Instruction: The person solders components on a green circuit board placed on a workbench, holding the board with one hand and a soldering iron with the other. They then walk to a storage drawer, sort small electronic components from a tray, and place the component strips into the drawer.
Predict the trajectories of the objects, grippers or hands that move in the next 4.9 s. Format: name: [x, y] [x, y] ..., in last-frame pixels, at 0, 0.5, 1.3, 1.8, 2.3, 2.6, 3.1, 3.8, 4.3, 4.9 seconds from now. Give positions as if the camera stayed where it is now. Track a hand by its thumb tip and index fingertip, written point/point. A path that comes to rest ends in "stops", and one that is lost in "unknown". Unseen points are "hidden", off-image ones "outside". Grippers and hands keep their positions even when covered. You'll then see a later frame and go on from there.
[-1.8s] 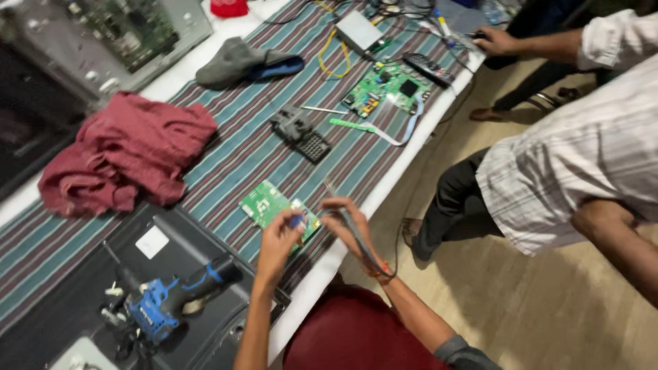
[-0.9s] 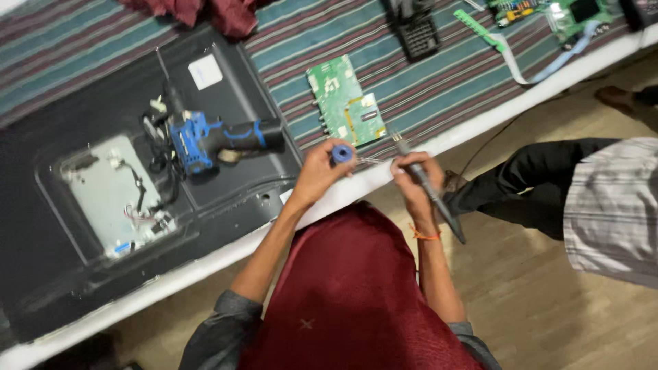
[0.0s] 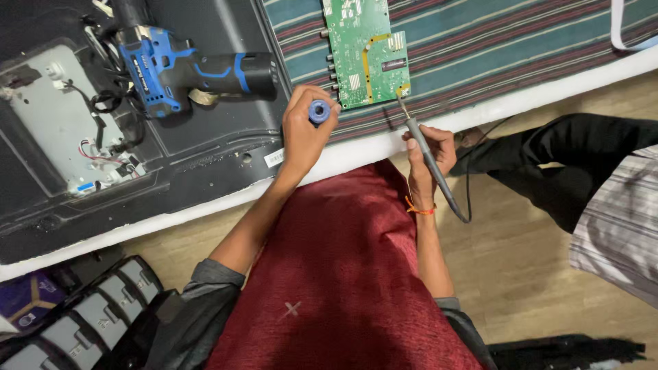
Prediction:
grey soldering iron: [426, 152] [425, 110] [424, 83] outside outside outside [397, 120] [390, 149] [382, 144] [506, 70]
blue solder wire spool: [319, 111] [302, 101] [267, 91] outside outside outside [291, 118] [282, 108] [284, 102] [266, 59]
small green circuit board: [366, 51] [366, 51] [337, 13] outside outside outside [326, 28] [301, 14] stops
left hand: [336, 107]/[328, 105] [322, 100]/[321, 98] [294, 82]/[288, 85] outside outside outside [316, 119]/[310, 118] [301, 104]/[293, 100] [301, 98]/[295, 94] [264, 34]/[272, 31]
right hand: [413, 138]/[425, 128] [411, 88]/[416, 79] [403, 56]/[414, 44] outside outside outside [385, 82]/[391, 74] [376, 134]/[386, 118] [364, 131]/[374, 120] [524, 70]/[523, 54]

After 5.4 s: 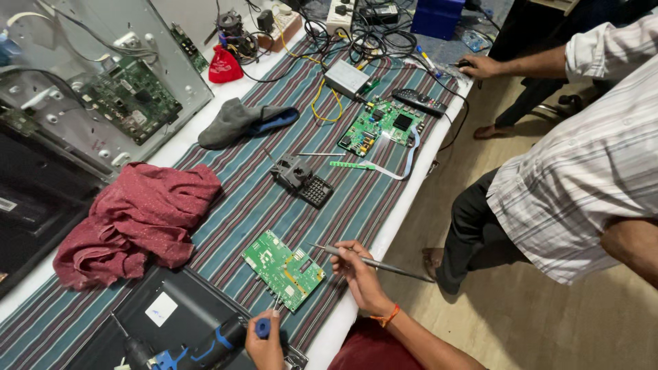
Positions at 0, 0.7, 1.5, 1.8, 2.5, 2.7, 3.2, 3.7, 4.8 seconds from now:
grey soldering iron: [365, 261] [364, 255] [358, 241] [363, 249] [366, 279] [363, 284] [359, 292] [356, 293] [351, 296]
blue solder wire spool: [263, 328] [265, 327] [255, 335] [254, 339] [288, 330] [290, 330] [296, 323] stops
left hand: [272, 307]/[269, 310] [276, 307]/[273, 310] [262, 322]/[262, 321] [263, 318]/[263, 320] [294, 316]/[289, 320] [298, 317]/[292, 321] [303, 312]/[297, 315] stops
right hand: [345, 250]/[339, 247] [356, 245]/[348, 244] [364, 231]/[355, 231] [353, 235]/[342, 236] [346, 281]/[347, 270] [344, 287]/[348, 279] [339, 296]/[341, 288] [336, 298]/[336, 289] [333, 299]/[336, 291]

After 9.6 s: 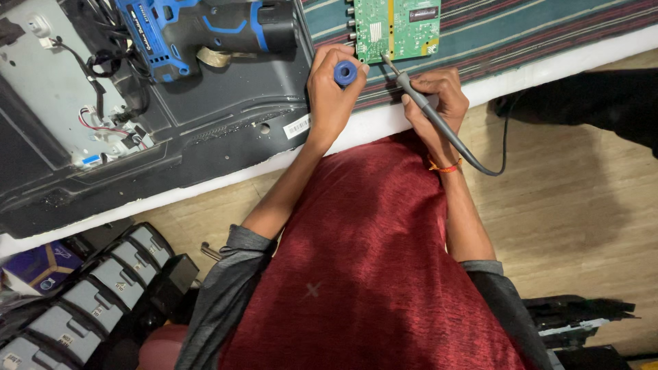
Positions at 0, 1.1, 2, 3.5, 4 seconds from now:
grey soldering iron: [427, 108] [429, 107] [436, 104] stops
right hand: [404, 94]/[416, 89] [406, 93]/[418, 88] [411, 89]/[423, 84] [418, 91]/[429, 83] [412, 90]/[423, 85]

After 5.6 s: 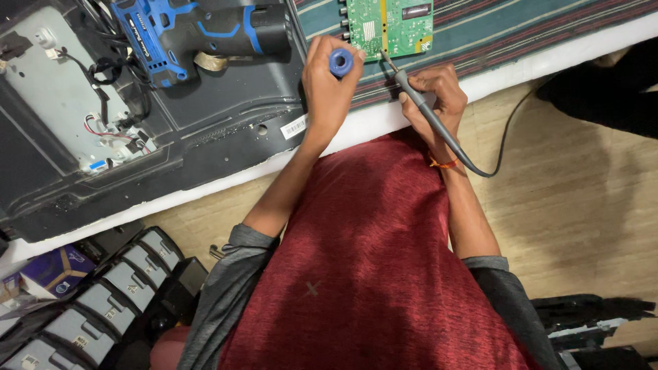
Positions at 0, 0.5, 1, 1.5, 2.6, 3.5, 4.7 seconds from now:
grey soldering iron: [424, 107] [504, 119] [512, 191] [483, 203] [586, 193] [583, 203] [474, 179]
blue and silver desoldering pump: hidden hidden hidden hidden [353, 181] [356, 188] [298, 125]
right hand: [403, 94]/[417, 88] [492, 100]/[509, 96] [512, 165]/[527, 164] [473, 184]/[489, 179] [567, 186]/[582, 170] [563, 192]/[580, 176] [450, 158]/[457, 149]

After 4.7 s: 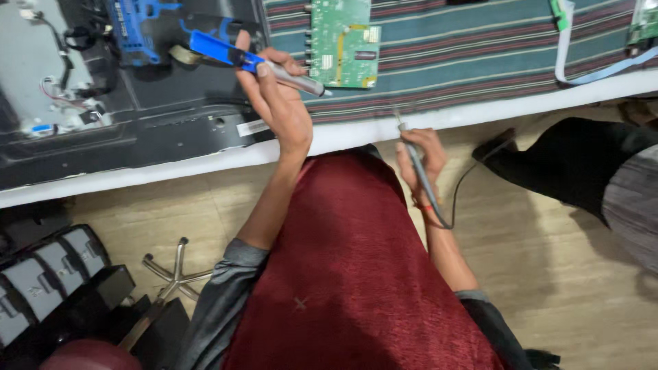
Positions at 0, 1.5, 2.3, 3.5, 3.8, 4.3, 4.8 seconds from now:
grey soldering iron: [418, 168] [390, 121] [384, 105] [383, 101] [382, 100] [381, 102] [376, 97]
blue and silver desoldering pump: [257, 65] [267, 49] [280, 31] [283, 27] [284, 26] [291, 29] [293, 39]
left hand: [262, 68]/[240, 37] [276, 55]/[264, 31] [284, 37]/[276, 22] [283, 30]/[279, 16] [285, 31]/[282, 16] [297, 35]/[294, 21] [305, 42]/[300, 27]
right hand: [400, 146]/[406, 137] [371, 103]/[382, 95] [363, 93]/[372, 86] [360, 90]/[370, 83] [359, 89]/[370, 84] [358, 90]/[368, 83] [358, 88]/[366, 79]

